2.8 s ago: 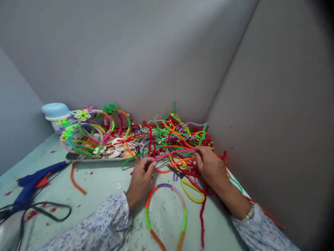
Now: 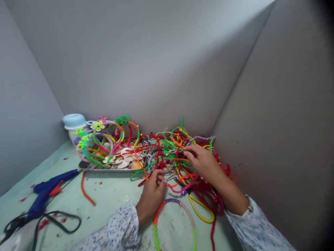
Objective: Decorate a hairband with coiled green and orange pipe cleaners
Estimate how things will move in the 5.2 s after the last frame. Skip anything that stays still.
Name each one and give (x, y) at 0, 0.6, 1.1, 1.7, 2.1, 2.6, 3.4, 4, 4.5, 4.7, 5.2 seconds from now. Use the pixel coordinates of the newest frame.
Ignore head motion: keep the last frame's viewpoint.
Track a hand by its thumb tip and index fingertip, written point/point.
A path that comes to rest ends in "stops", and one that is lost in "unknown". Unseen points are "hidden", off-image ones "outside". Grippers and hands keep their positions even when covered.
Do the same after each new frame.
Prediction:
green pipe cleaner: (183, 125) (183, 125) (167, 136) (167, 133) (171, 130) (193, 100) (181, 172) (183, 166) (199, 194) (194, 201) (188, 166)
left hand: (166, 179)/(166, 174) (166, 179)/(167, 175) (166, 179)/(168, 176) (166, 180)/(168, 177) (166, 180)/(168, 177) (165, 177)/(167, 177) (161, 159)/(164, 156) (155, 157)/(160, 159) (172, 179)/(173, 185) (170, 177)/(170, 181) (169, 177)/(168, 176)
right hand: (187, 152)/(182, 151) (184, 145)/(181, 140) (184, 147)/(182, 142) (177, 138)/(174, 137) (178, 135)/(178, 138) (197, 110)/(189, 115) (185, 179)/(181, 184) (190, 176)/(185, 178) (196, 179)/(184, 196) (191, 190)/(181, 208) (192, 179)/(189, 172)

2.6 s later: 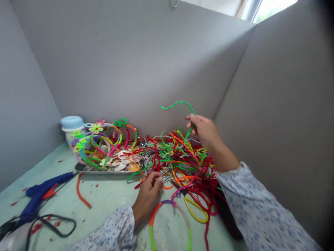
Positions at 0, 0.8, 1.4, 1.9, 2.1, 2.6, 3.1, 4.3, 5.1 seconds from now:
green pipe cleaner: (189, 106) (179, 173) (181, 169) (196, 195) (191, 201) (185, 170) (189, 171) (193, 180) (192, 182)
left hand: (162, 178)/(164, 179) (159, 161)/(161, 158) (152, 158)/(158, 161) (169, 180)/(169, 186) (166, 178)/(166, 182) (165, 178)/(165, 178) (169, 181)/(169, 180) (165, 176)/(164, 185) (164, 178)/(161, 183)
right hand: (192, 115)/(185, 120) (181, 180)/(177, 185) (185, 177)/(181, 180) (191, 180)/(180, 196) (186, 190)/(177, 207) (187, 180)/(185, 174) (182, 180)/(179, 183) (180, 188)/(176, 187) (179, 189)/(176, 189)

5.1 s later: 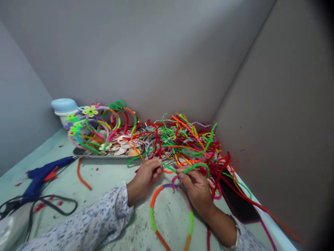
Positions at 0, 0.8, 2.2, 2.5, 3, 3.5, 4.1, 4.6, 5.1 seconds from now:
green pipe cleaner: (196, 165) (195, 164) (196, 157) (196, 158) (198, 158) (195, 159) (194, 163) (196, 166) (201, 163)
left hand: (164, 162)/(161, 167) (165, 160)/(162, 172) (172, 173)/(176, 173) (172, 173)/(176, 178) (179, 178)/(177, 186) (179, 181)/(178, 185) (177, 176)/(174, 183) (174, 176)/(173, 181) (172, 172)/(170, 178)
right hand: (181, 173)/(177, 172) (181, 176)/(177, 174) (182, 166)/(184, 171) (183, 165)/(185, 170) (185, 165)/(186, 171) (184, 167)/(183, 171) (188, 164)/(183, 170) (185, 164)/(179, 170) (191, 156)/(186, 158)

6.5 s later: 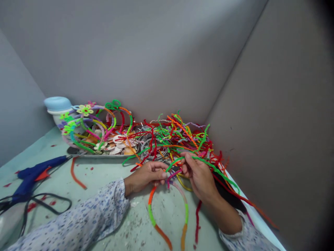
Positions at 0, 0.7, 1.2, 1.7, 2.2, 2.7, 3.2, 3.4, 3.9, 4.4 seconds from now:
left hand: (168, 174)/(169, 170) (167, 171)/(166, 178) (168, 171)/(169, 178) (168, 171)/(169, 180) (169, 175)/(168, 167) (162, 165)/(162, 168) (163, 163)/(167, 165) (164, 164)/(169, 164) (163, 164)/(167, 166) (163, 167)/(162, 167)
right hand: (187, 154)/(181, 155) (194, 151)/(189, 153) (182, 158)/(176, 162) (186, 157)/(181, 162) (188, 157)/(182, 162) (187, 157)/(183, 166) (192, 157)/(186, 161) (193, 156)/(187, 161) (191, 156)/(186, 161) (189, 156)/(185, 164)

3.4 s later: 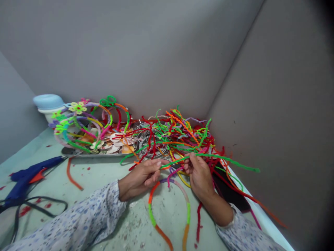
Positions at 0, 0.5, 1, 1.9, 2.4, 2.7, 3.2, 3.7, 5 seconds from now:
green pipe cleaner: (210, 155) (209, 156) (208, 157) (202, 152) (207, 155) (206, 155) (202, 151) (192, 155) (188, 161)
left hand: (162, 163)/(168, 163) (161, 162)/(166, 164) (162, 166)/(161, 166) (166, 169)/(163, 175) (173, 181)/(169, 174) (169, 175)/(168, 175) (172, 178)/(170, 184) (169, 181)/(167, 185) (172, 174)/(170, 182)
right hand: (194, 153)/(187, 158) (192, 153)/(186, 158) (189, 154)/(186, 162) (190, 153)/(187, 158) (186, 156)/(183, 165) (185, 156)/(183, 165) (187, 156)/(184, 166) (186, 156)/(183, 164) (172, 166)/(169, 170)

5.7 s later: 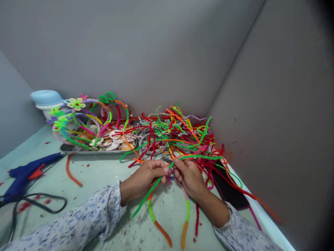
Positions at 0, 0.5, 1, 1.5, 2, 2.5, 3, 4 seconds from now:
green pipe cleaner: (173, 163) (170, 172) (164, 176) (159, 180) (156, 182) (154, 191) (152, 189) (152, 192)
right hand: (176, 158)/(175, 168) (178, 160)/(177, 169) (172, 164)/(168, 167) (175, 162)/(171, 166) (174, 161)/(172, 169) (171, 163)/(169, 171) (174, 163)/(173, 167) (172, 163)/(173, 170)

